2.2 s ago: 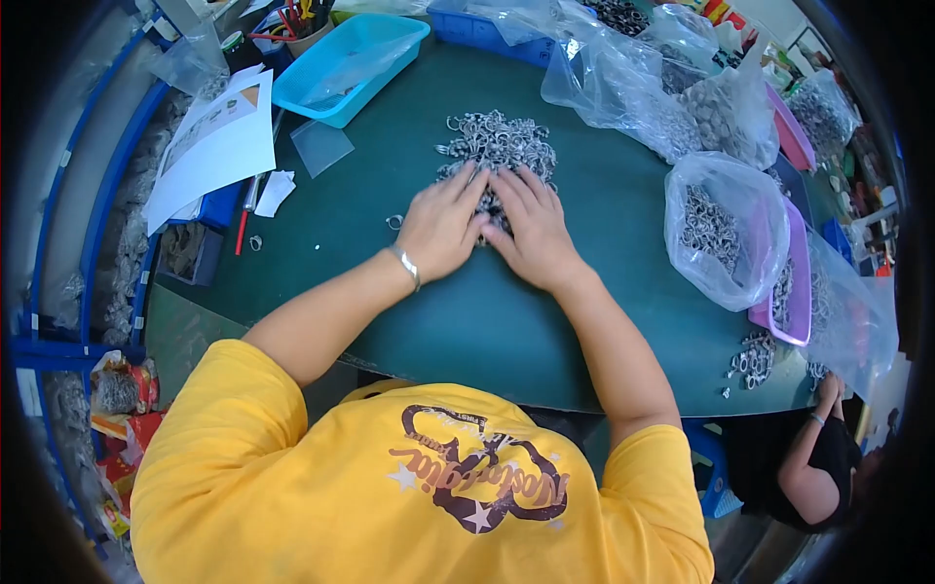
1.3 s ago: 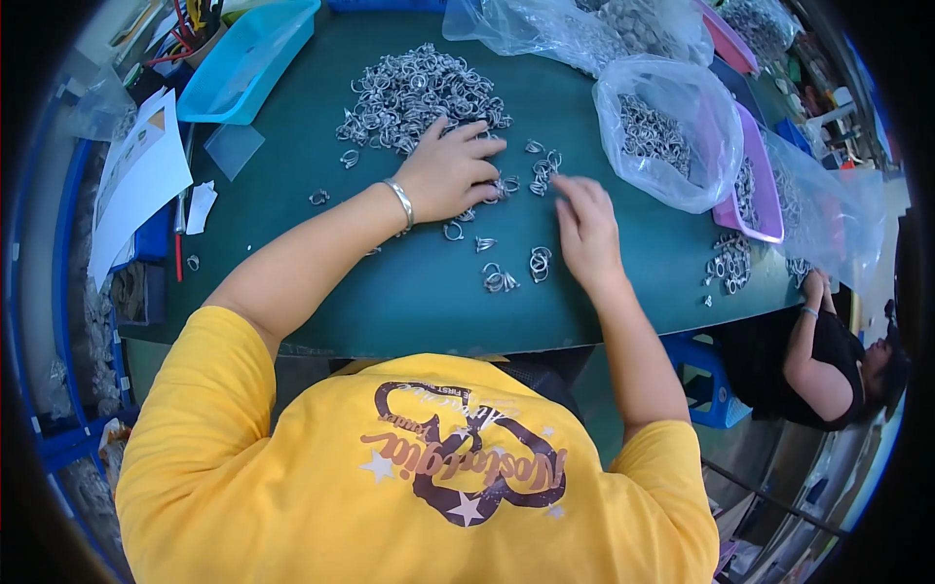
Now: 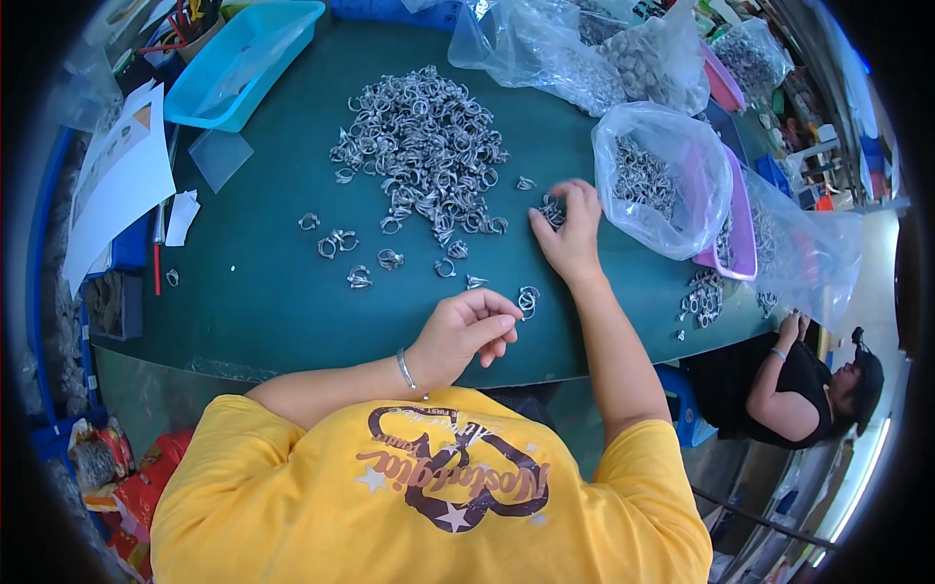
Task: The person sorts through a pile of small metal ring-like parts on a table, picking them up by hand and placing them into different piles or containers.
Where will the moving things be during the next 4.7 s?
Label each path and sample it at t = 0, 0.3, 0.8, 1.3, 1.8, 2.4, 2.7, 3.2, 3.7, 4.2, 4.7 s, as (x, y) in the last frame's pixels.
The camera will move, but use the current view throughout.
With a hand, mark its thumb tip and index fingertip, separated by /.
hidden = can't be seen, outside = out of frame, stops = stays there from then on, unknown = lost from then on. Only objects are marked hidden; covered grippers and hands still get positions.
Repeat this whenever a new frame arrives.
handful of metal rings: (552, 212) (565, 213) (424, 316) (404, 344) (404, 343) (405, 341) (397, 337) (411, 350) (379, 360) (369, 361) (368, 362)
left hand: (507, 318)/(516, 316) (484, 291)/(513, 302) (435, 273)/(445, 291) (412, 305)/(421, 321) (413, 305)/(422, 322) (416, 304)/(425, 321) (408, 299)/(420, 314) (398, 304)/(432, 312) (380, 312)/(402, 333) (371, 312)/(391, 334) (361, 311)/(398, 324)
right hand: (539, 205)/(550, 184) (531, 206)/(542, 208) (536, 304)/(532, 290) (523, 320)/(520, 297) (482, 327)/(494, 299) (472, 264)/(475, 245) (455, 283)/(452, 256) (409, 335)/(407, 325) (404, 275)/(394, 259) (358, 263)/(345, 230) (340, 272)/(330, 250)

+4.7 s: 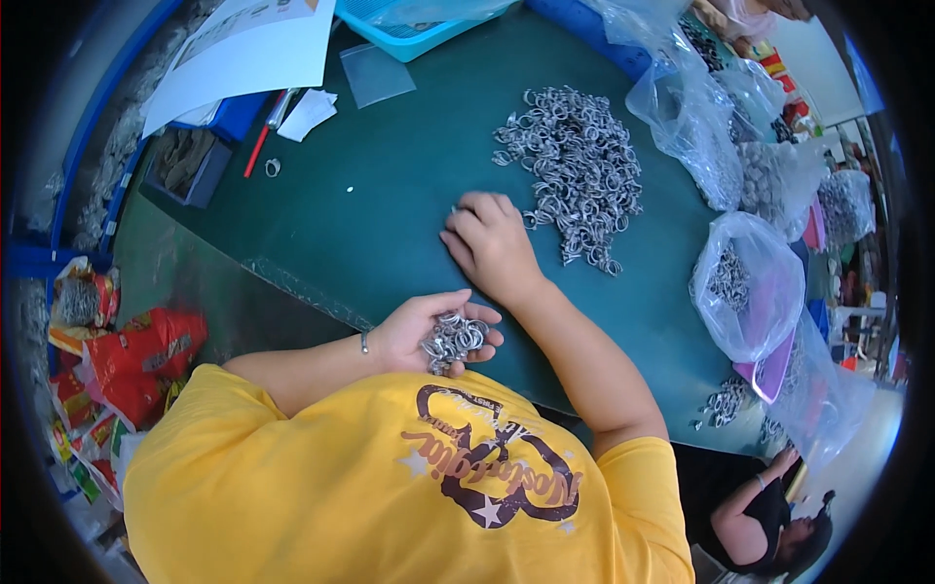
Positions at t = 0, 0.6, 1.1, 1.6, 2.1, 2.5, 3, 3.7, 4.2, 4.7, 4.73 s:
handful of metal rings: (453, 340) (467, 348) (461, 327) (469, 352) (471, 346) (472, 342) (471, 343) (452, 325) (428, 280) (436, 290) (436, 290)
left hand: (460, 289)/(491, 316) (481, 303)/(505, 324) (476, 290)/(490, 312) (484, 312)/(508, 331) (484, 310)/(507, 320) (485, 306)/(508, 316) (482, 305)/(507, 315) (459, 282)/(483, 291) (427, 238)/(449, 238) (435, 248)/(458, 249) (435, 248)/(458, 249)
right hand: (452, 243)/(456, 219) (524, 245)/(527, 216) (522, 302)/(527, 285) (537, 285)/(541, 257) (612, 308)/(614, 295) (573, 322)/(572, 312) (567, 340)/(553, 299) (520, 312)/(527, 293) (496, 315)/(495, 294) (520, 309)/(544, 275) (521, 309)/(544, 274)

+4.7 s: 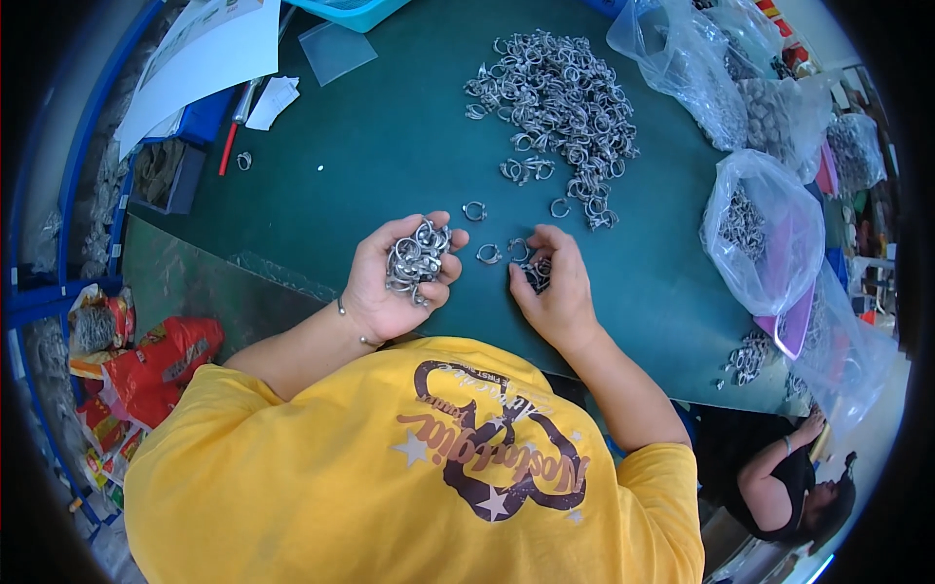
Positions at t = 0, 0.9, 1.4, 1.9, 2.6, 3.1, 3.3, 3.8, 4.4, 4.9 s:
silver metal ring: hidden hidden hidden hidden (529, 247) (552, 226) outside hidden hidden hidden
small bunch of metal rings: hidden hidden hidden hidden hidden hidden (567, 238) (575, 249) (625, 269) (592, 251)
left hand: (411, 215)/(436, 213) (411, 214)/(436, 213) (412, 212)/(437, 210) (759, 191)/(751, 184) (515, 250)/(531, 233) (537, 199)/(543, 195) outside (495, 168)/(502, 158) (515, 212)/(522, 206) (465, 196)/(470, 192)
right hand: (516, 269)/(535, 229) (536, 273)/(543, 265) (494, 288)/(502, 274) (763, 219)/(750, 196) (559, 213)/(574, 173) (555, 258)/(560, 227) (582, 249)/(586, 227) (629, 260)/(631, 243) (622, 257)/(615, 246) (555, 242)/(566, 228)

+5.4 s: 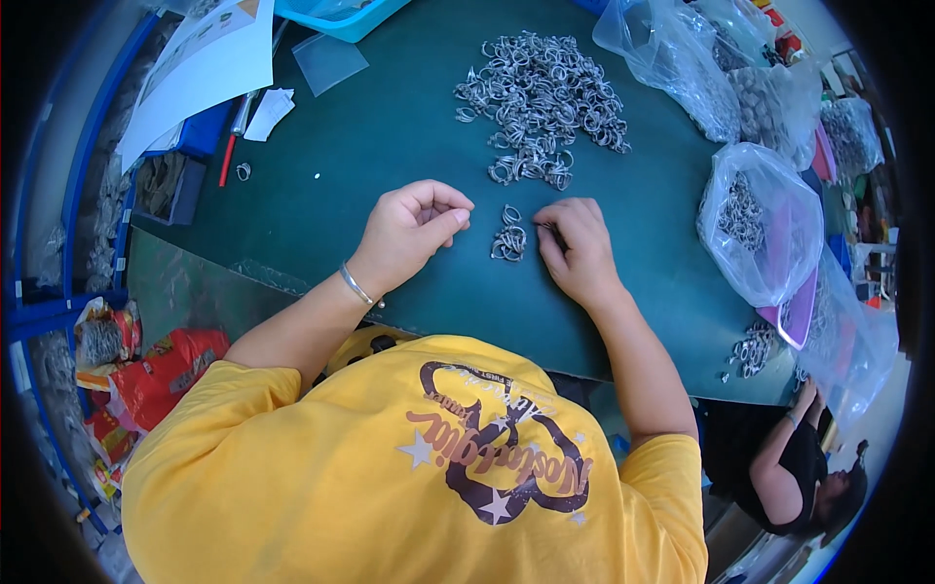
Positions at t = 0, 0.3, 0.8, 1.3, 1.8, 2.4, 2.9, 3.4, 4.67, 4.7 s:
silver metal ring: hidden hidden hidden hidden (530, 175) (220, 205) (245, 188) stops
small bunch of metal rings: (552, 231) (577, 258) (556, 207) (588, 216) (576, 209) hidden hidden hidden hidden hidden
tangled cluster of metal rings: (508, 244) (508, 244) (508, 244) (508, 244) (508, 244) (508, 244) (591, 257) (592, 266) (580, 254) (581, 253)
left hand: (463, 213)/(470, 207) (488, 206)/(500, 189) (497, 207)/(500, 200) (496, 142)/(497, 135) (511, 167)/(511, 169) (224, 197)/(223, 193) (229, 183)/(226, 172) (504, 228)/(518, 213) (511, 231)/(520, 217) (512, 231)/(520, 217)
right hand: (543, 229)/(541, 217) (559, 242)/(567, 237) (542, 202)/(549, 191) (565, 209)/(569, 199) (572, 208)/(562, 189) (600, 198)/(597, 163) (587, 251)/(590, 227) (608, 287)/(625, 264) (565, 242)/(586, 228) (563, 238)/(585, 224)

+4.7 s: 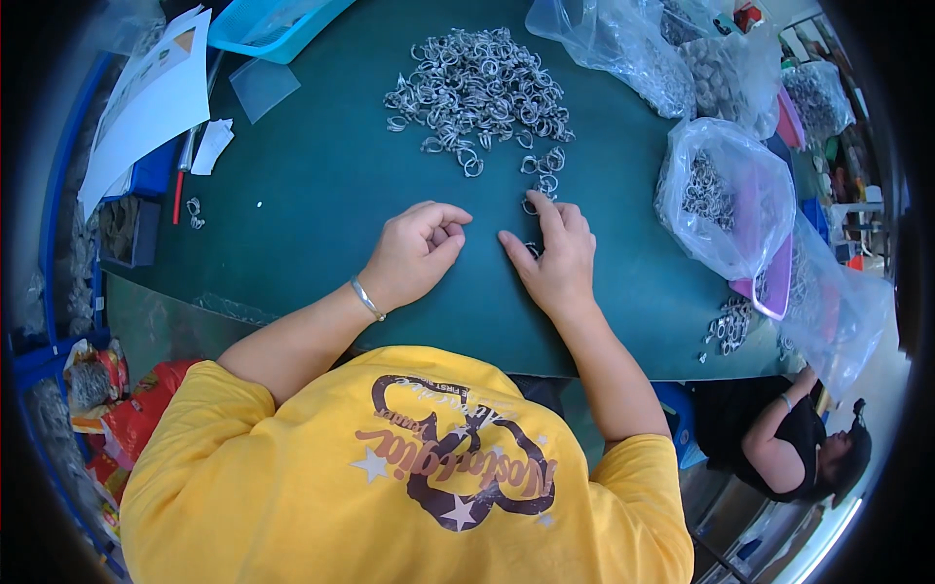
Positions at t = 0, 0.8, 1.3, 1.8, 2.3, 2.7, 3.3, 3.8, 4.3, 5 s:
small bunch of metal rings: hidden hidden (511, 245) (588, 270) (612, 276) (576, 273) (531, 273) (575, 253) (563, 220) (544, 175)
left hand: (458, 236)/(465, 221) (494, 186)/(515, 159) (476, 215)/(484, 190) (474, 211)/(480, 205) (433, 227)/(439, 221) (436, 228)/(441, 222) stops
right hand: (514, 237)/(535, 220) (599, 156)/(611, 131) (529, 266)/(530, 229) (602, 264)/(605, 260) (606, 278)/(615, 259) (547, 295)/(568, 259) (518, 267)/(532, 253) (555, 252)/(576, 230) (524, 266)/(532, 262) (539, 180)/(545, 166)

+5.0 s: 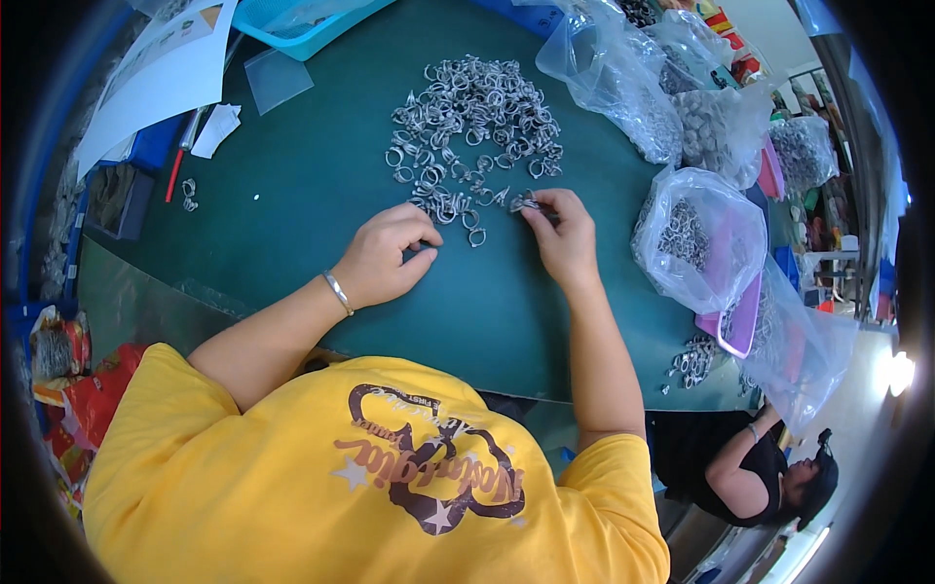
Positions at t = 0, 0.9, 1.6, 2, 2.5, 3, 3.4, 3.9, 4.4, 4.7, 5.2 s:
small bunch of metal rings: (532, 206) (504, 214) hidden hidden hidden hidden hidden hidden hidden hidden hidden
small bunch of metal rings: hidden hidden hidden (515, 230) (543, 294) (561, 314) (557, 308) (553, 308) (490, 295) (460, 285) (684, 245)
left hand: (428, 251)/(435, 243) (432, 253)/(437, 244) (426, 247)/(430, 226) (431, 251)/(432, 227) (424, 245)/(428, 223) (422, 244)/(428, 223) (424, 245)/(428, 223) (423, 246)/(429, 223) (429, 245)/(433, 224) (427, 245)/(431, 223) (420, 244)/(425, 224)
right hand: (527, 210)/(534, 197) (490, 212)/(502, 203) (515, 150)/(528, 122) (509, 254)/(513, 217) (564, 301)/(570, 280) (551, 327)/(565, 304) (543, 309)/(554, 293) (534, 294)/(543, 289) (482, 304)/(486, 276) (444, 308)/(450, 276) (665, 232)/(672, 233)

